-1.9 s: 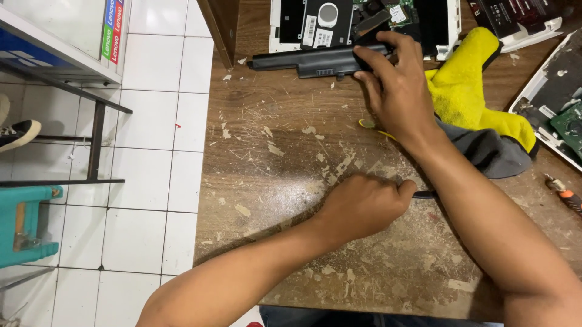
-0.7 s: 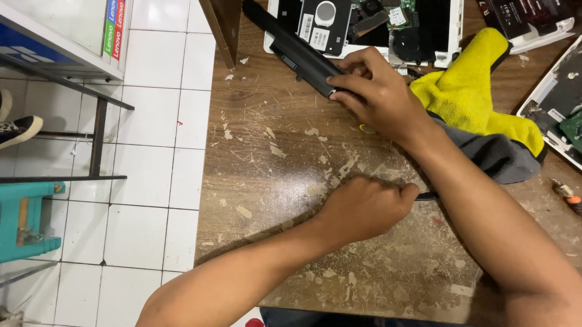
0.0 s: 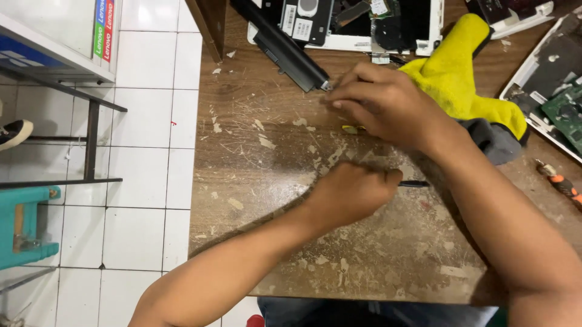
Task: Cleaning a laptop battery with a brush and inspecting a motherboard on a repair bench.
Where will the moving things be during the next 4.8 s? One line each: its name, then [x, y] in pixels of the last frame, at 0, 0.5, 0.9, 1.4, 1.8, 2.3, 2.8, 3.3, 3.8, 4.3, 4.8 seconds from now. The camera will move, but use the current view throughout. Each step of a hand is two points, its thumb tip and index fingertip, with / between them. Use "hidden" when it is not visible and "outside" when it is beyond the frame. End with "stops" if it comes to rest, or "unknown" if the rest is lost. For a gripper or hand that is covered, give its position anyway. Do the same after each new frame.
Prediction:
small black brush: [406, 183] [406, 180] [429, 185] [414, 184] [404, 186] [412, 184] [396, 141] [427, 184] [418, 188] [417, 165] [477, 150]
green laptop motherboard: [567, 114] [567, 114] [567, 114] [538, 114] [529, 117] [516, 136] [409, 175] [371, 186] [363, 183] [359, 186] [357, 197]
left hand: [383, 177]/[380, 187] [395, 182]/[390, 176] [419, 183]/[415, 180] [405, 191]/[411, 177] [393, 190]/[396, 180] [401, 190]/[401, 180] [383, 142]/[383, 138] [412, 181]/[410, 177] [409, 189]/[403, 179] [408, 172]/[402, 162] [406, 222]/[407, 182]
right hand: [336, 106]/[329, 97] [419, 184]/[420, 178] [490, 198]/[495, 193] outside outside outside [465, 250]/[466, 248] [400, 261]/[404, 257] [397, 253]/[407, 236] [414, 168]/[417, 162] [446, 153]/[445, 149]

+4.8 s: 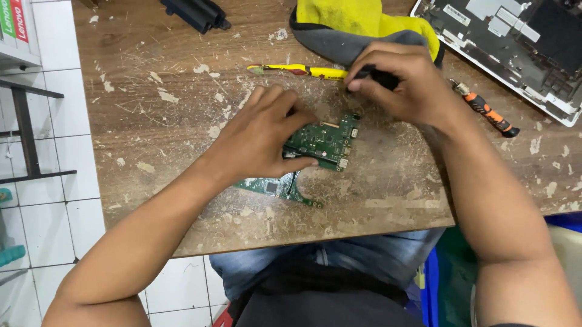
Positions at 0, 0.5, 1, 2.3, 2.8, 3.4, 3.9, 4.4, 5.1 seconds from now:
small black brush: [376, 75] [365, 88] [355, 97] [348, 98] [338, 108] [344, 107] [343, 117] [345, 124] [344, 122]
green laptop motherboard: [298, 153] [284, 151] [284, 150] [283, 152] stops
left hand: [318, 164]/[315, 122] [306, 162]/[306, 114] [314, 164]/[310, 121] stops
right hand: [346, 83]/[345, 79] [337, 98]/[337, 93] [331, 107]/[327, 101] [324, 101]/[323, 93] [315, 112]/[313, 109] [322, 113]/[316, 110] [319, 127]/[310, 122] [319, 131]/[310, 128] [318, 135]/[308, 131]

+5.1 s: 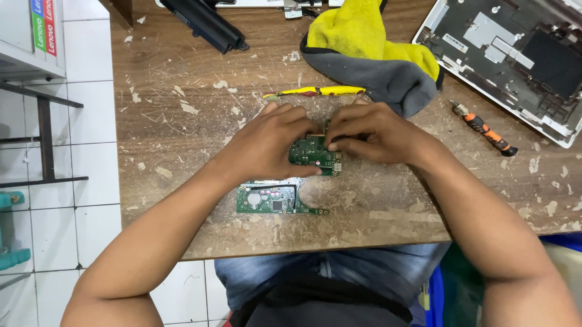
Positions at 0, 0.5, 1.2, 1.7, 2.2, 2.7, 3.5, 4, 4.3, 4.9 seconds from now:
small black brush: [351, 137] [352, 137] [351, 137] [352, 135] [354, 126] [355, 135] [358, 119] stops
right hand: [326, 148]/[317, 144] [329, 145]/[319, 140] [329, 143]/[320, 141] [330, 142]/[322, 136] [331, 135]/[326, 131] [331, 142]/[324, 138] [333, 125]/[328, 121] [333, 120]/[330, 118] [328, 118]/[324, 115] [331, 117]/[326, 115]

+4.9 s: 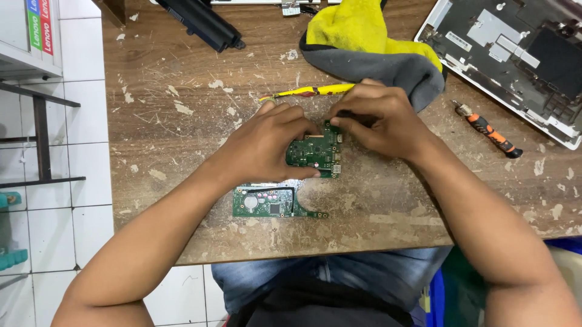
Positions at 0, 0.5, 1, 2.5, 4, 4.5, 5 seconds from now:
small black brush: [355, 116] [348, 117] [349, 119] [349, 129] stops
right hand: [330, 118]/[324, 115] [324, 118]/[320, 116] [325, 120]/[319, 115] [327, 140]/[321, 138] [330, 138]/[322, 134] [331, 132]/[324, 129] [327, 134]/[323, 131]

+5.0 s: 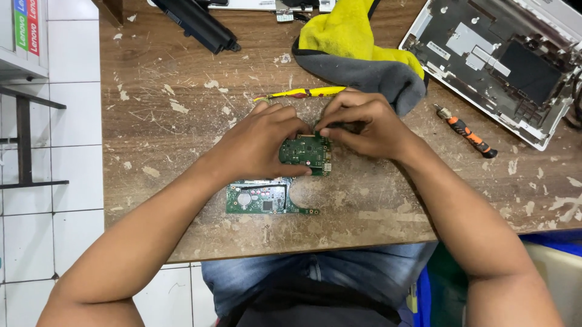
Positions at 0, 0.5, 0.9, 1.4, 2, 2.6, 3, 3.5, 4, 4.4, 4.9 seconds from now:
right hand: [319, 132]/[316, 129] [319, 138]/[316, 137] [319, 128]/[317, 124] [317, 126]/[314, 122] [318, 140]/[322, 142] [318, 131]/[318, 131] [317, 130]/[315, 131] [315, 134]/[315, 134] [319, 135]/[313, 135] [318, 136]/[314, 137] [316, 138]/[315, 142]

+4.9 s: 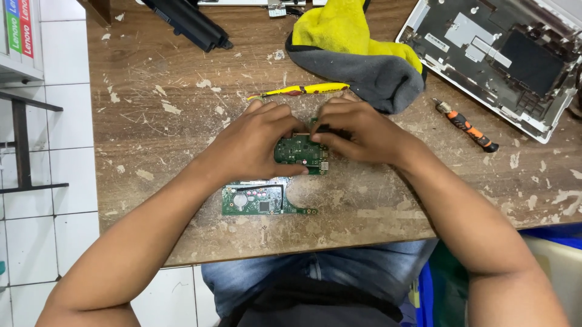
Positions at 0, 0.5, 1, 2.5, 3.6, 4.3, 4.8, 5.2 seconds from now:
small black brush: [333, 131] [331, 136] [333, 133] [332, 139] [333, 139] [333, 146] [329, 138] [332, 141]
left hand: [305, 174]/[303, 134] [307, 175]/[303, 134] [306, 174]/[303, 135] [303, 162]/[299, 124] [304, 171]/[304, 169] stops
right hand: [312, 136]/[310, 140] [308, 141]/[303, 141] [311, 141]/[307, 143] [311, 144]/[309, 145] [310, 147]/[307, 149] [311, 153]/[310, 153] [309, 148]/[306, 146] [309, 145]/[307, 143]

